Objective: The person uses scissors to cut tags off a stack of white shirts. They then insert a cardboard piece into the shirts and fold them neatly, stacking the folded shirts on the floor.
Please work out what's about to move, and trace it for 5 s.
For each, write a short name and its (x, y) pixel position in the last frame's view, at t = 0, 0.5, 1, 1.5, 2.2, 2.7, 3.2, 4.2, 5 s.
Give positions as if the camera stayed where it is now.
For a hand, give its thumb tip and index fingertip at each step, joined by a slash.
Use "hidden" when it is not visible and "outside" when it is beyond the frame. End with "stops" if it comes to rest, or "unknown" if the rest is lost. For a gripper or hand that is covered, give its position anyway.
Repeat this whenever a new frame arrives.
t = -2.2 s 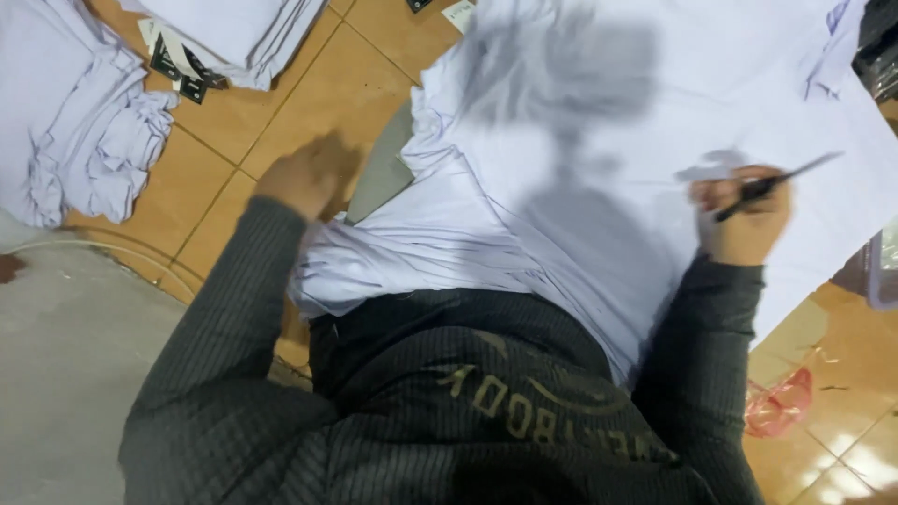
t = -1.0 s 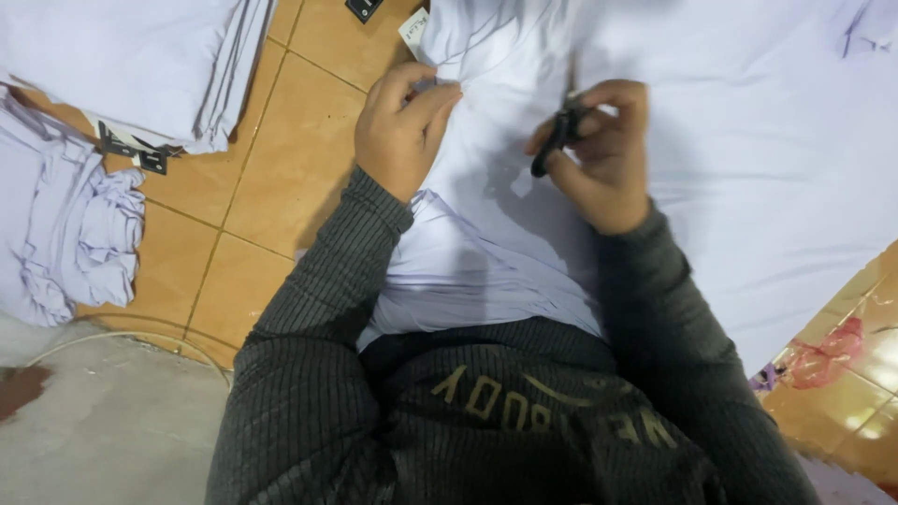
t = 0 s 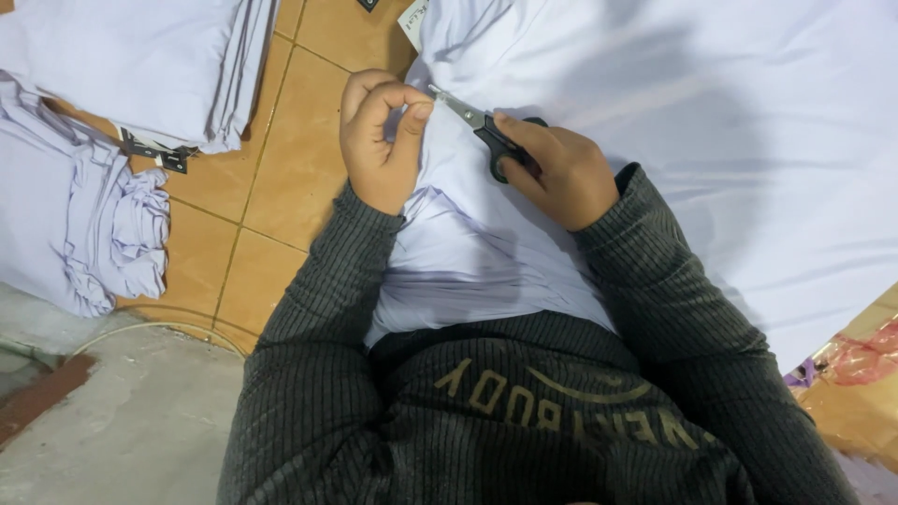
black-handled scissors: (488, 129) (585, 76) (573, 74) (517, 110) (547, 85) (569, 118) (593, 76) (546, 82) (503, 137)
left hand: (422, 101)/(423, 101) (468, 98)/(462, 78) (448, 88)/(446, 87) (415, 81)/(419, 89) (449, 113)/(433, 103) (488, 212)/(491, 202) (481, 118)/(477, 91) (462, 114)/(463, 112) (428, 93)/(435, 102)
right hand: (508, 159)/(501, 118) (563, 103)/(577, 70) (549, 116)/(563, 75) (519, 160)/(516, 104) (547, 131)/(551, 83) (524, 198)/(533, 121) (579, 116)/(569, 77) (541, 133)/(548, 74) (526, 174)/(525, 122)

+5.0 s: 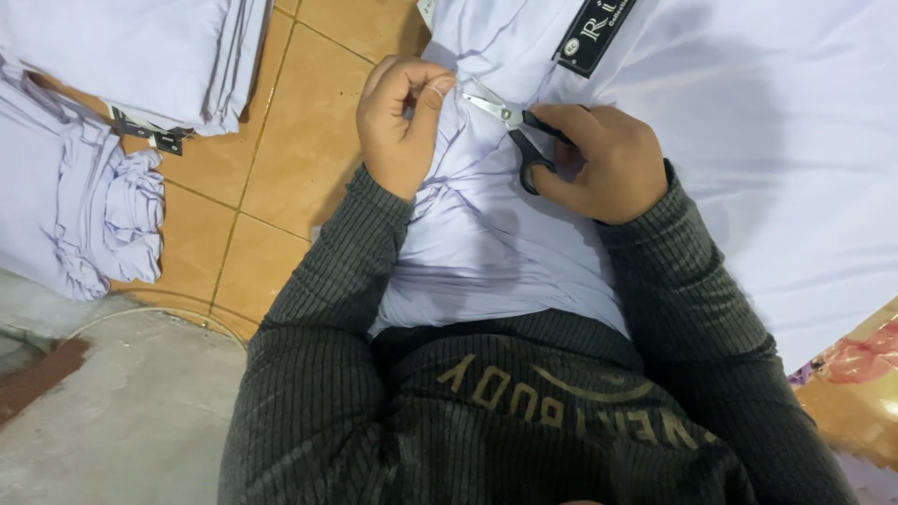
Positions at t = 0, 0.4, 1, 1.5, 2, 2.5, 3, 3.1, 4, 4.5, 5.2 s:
black-handled scissors: (516, 126) (514, 124) (549, 84) (516, 125) (509, 129) (570, 78) (560, 78) (560, 76) (505, 127) (544, 89) (550, 87)
left hand: (441, 78)/(447, 87) (450, 84)/(459, 89) (466, 97)/(464, 85) (434, 87)/(440, 92) (446, 98)/(451, 97) (426, 112)/(442, 82) (383, 68)/(381, 70) (398, 80)/(396, 45) (444, 90)/(441, 96) (334, 83)/(312, 47) (338, 102)/(344, 100)
right hand: (539, 166)/(541, 112) (537, 155)/(531, 108) (552, 125)/(562, 81) (539, 164)/(530, 112) (529, 156)/(522, 113) (568, 120)/(572, 74) (565, 124)/(566, 77) (573, 126)/(568, 75) (529, 158)/(517, 109) (551, 141)/(544, 87) (553, 131)/(552, 89)

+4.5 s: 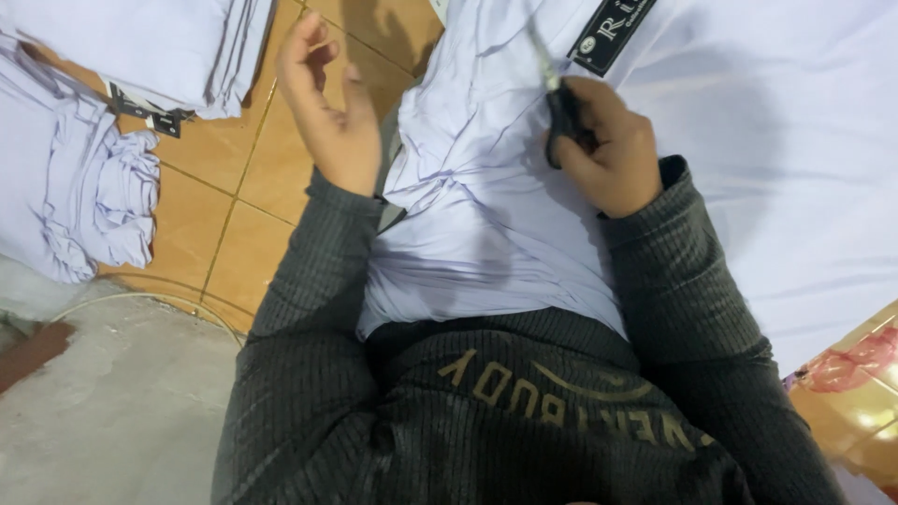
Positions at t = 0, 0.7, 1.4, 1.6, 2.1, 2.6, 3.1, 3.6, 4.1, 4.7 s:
black-handled scissors: (556, 91) (562, 90) (561, 90) (523, 120) (512, 118) (602, 98) (597, 88) (638, 66) (671, 69) (665, 64)
white shirt with tags: (666, 147) (666, 147) (668, 136) (648, 142) (632, 149) (651, 160) (653, 155) (664, 163) (683, 173) (686, 181)
left hand: (350, 73)/(329, 36) (349, 94)/(354, 92) (403, 119)/(404, 110) (366, 114)/(373, 112) (374, 118)/(382, 96) (409, 138)/(401, 134) (497, 226)/(498, 208) (400, 137)/(409, 117) (510, 160)/(544, 140) (517, 147)/(534, 166)
right hand: (559, 143)/(555, 89) (562, 133)/(563, 92) (562, 132)/(562, 89) (539, 159)/(536, 95) (522, 156)/(510, 105) (579, 119)/(579, 77) (559, 156)/(560, 100) (642, 87)/(607, 48) (708, 85)/(680, 23) (689, 68)/(655, 14)

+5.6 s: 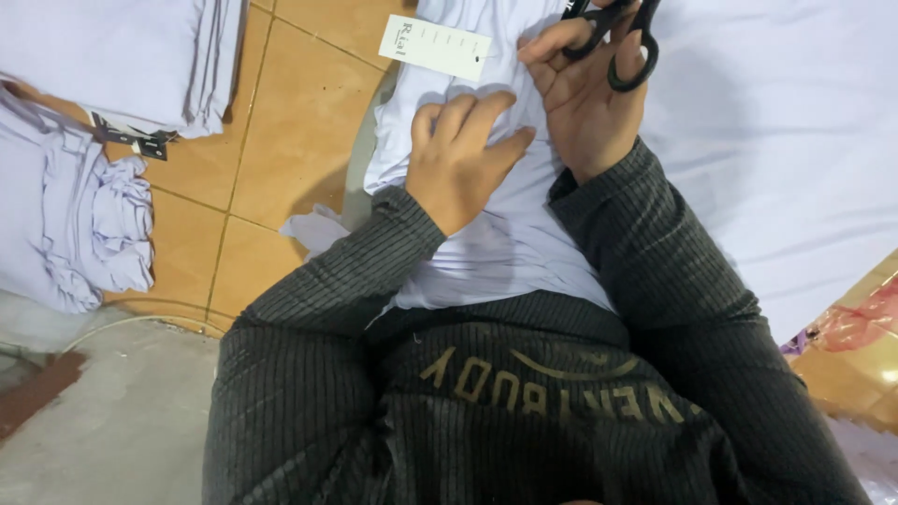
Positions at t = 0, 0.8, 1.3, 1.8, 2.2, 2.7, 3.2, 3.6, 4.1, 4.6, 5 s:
black-handled scissors: (620, 28) (624, 72) (519, 66) (522, 65) (516, 66) (443, 129) (421, 147) (421, 145) (423, 148) (423, 153) (449, 111)
white shirt with tags: (659, 133) (658, 123) (617, 118) (613, 118) (617, 118) (603, 121) (594, 124) stops
left hand: (512, 140)/(527, 138) (497, 231)/(501, 167) (373, 125)/(366, 91) (375, 136)/(360, 109) (360, 129)/(357, 114) (317, 122)/(322, 127) (320, 134)/(332, 133) (326, 140)/(340, 140) (332, 141)/(345, 146) (336, 144)/(349, 146) (276, 149)/(243, 84)
right hand: (637, 37)/(593, 7) (586, 96)/(596, 20) (504, 124)/(489, 75) (511, 119)/(492, 68) (506, 121)/(492, 73) (469, 156)/(468, 108) (452, 175)/(433, 133) (454, 165)/(433, 132) (455, 162)/(433, 133) (452, 175)/(431, 141) (465, 147)/(454, 108)

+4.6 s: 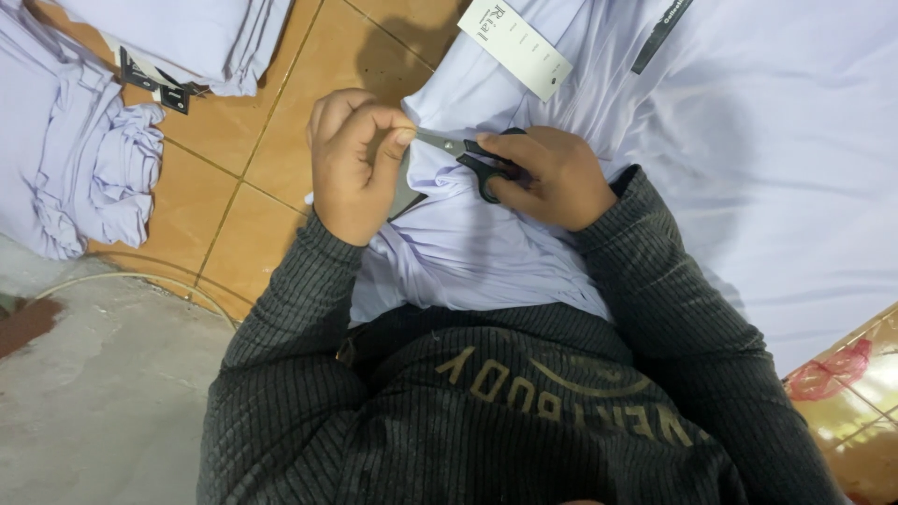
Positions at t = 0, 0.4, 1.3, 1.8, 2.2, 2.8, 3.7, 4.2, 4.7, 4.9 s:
black-handled scissors: (470, 151) (508, 115) (553, 124) (595, 81) (510, 119) (504, 132) (510, 123) (804, 83) (766, 51) (726, 85)
white shirt with tags: (652, 154) (651, 154) (648, 146) (655, 153) (653, 153) (656, 155) (659, 158) (683, 194) (714, 149) (677, 137)
left hand: (404, 126)/(410, 131) (327, 122)/(315, 50) (499, 218)/(512, 212) (459, 99)/(457, 97) (432, 97)/(432, 111) (441, 94)/(444, 107) (433, 86)/(436, 94) (552, 222)/(563, 179) (477, 132)/(449, 42) (571, 247)/(614, 203)
right hand: (492, 177)/(482, 141) (514, 152)/(516, 112) (518, 180)/(514, 117) (572, 128)/(558, 84) (531, 160)/(547, 110) (526, 166)/(522, 128) (536, 160)/(532, 109) (735, 106)/(766, 49) (739, 86)/(753, 25) (757, 110)/(744, 54)

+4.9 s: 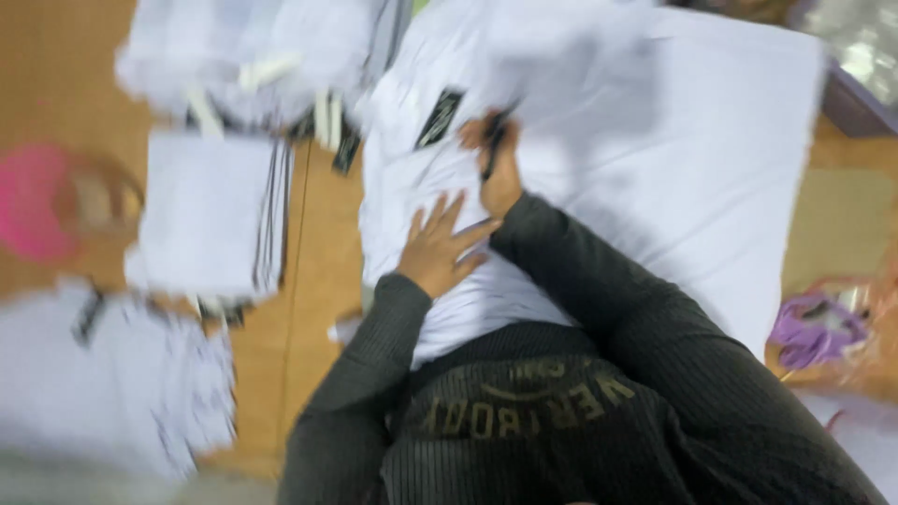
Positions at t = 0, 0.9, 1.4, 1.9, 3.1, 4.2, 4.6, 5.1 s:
black-handled scissors: (495, 133) (664, 251) hidden hidden hidden hidden hidden hidden
brown cardboard piece: (839, 224) (839, 224) (839, 224) (893, 231) (841, 233) (841, 233) (810, 221) outside
left hand: (491, 271)/(498, 228) (538, 176)/(548, 129) (453, 99)/(422, 81) (525, 113)/(515, 66) (496, 90)/(471, 46) (511, 88)/(489, 46) (505, 85)/(481, 43) (498, 85)/(473, 43)
right hand: (516, 135)/(496, 115) (667, 264)/(677, 243) (806, 343)/(817, 331) (831, 198)/(821, 206) (541, 111)/(526, 67) (749, 220)/(751, 218) (721, 248)/(763, 241) (849, 265)/(845, 258)

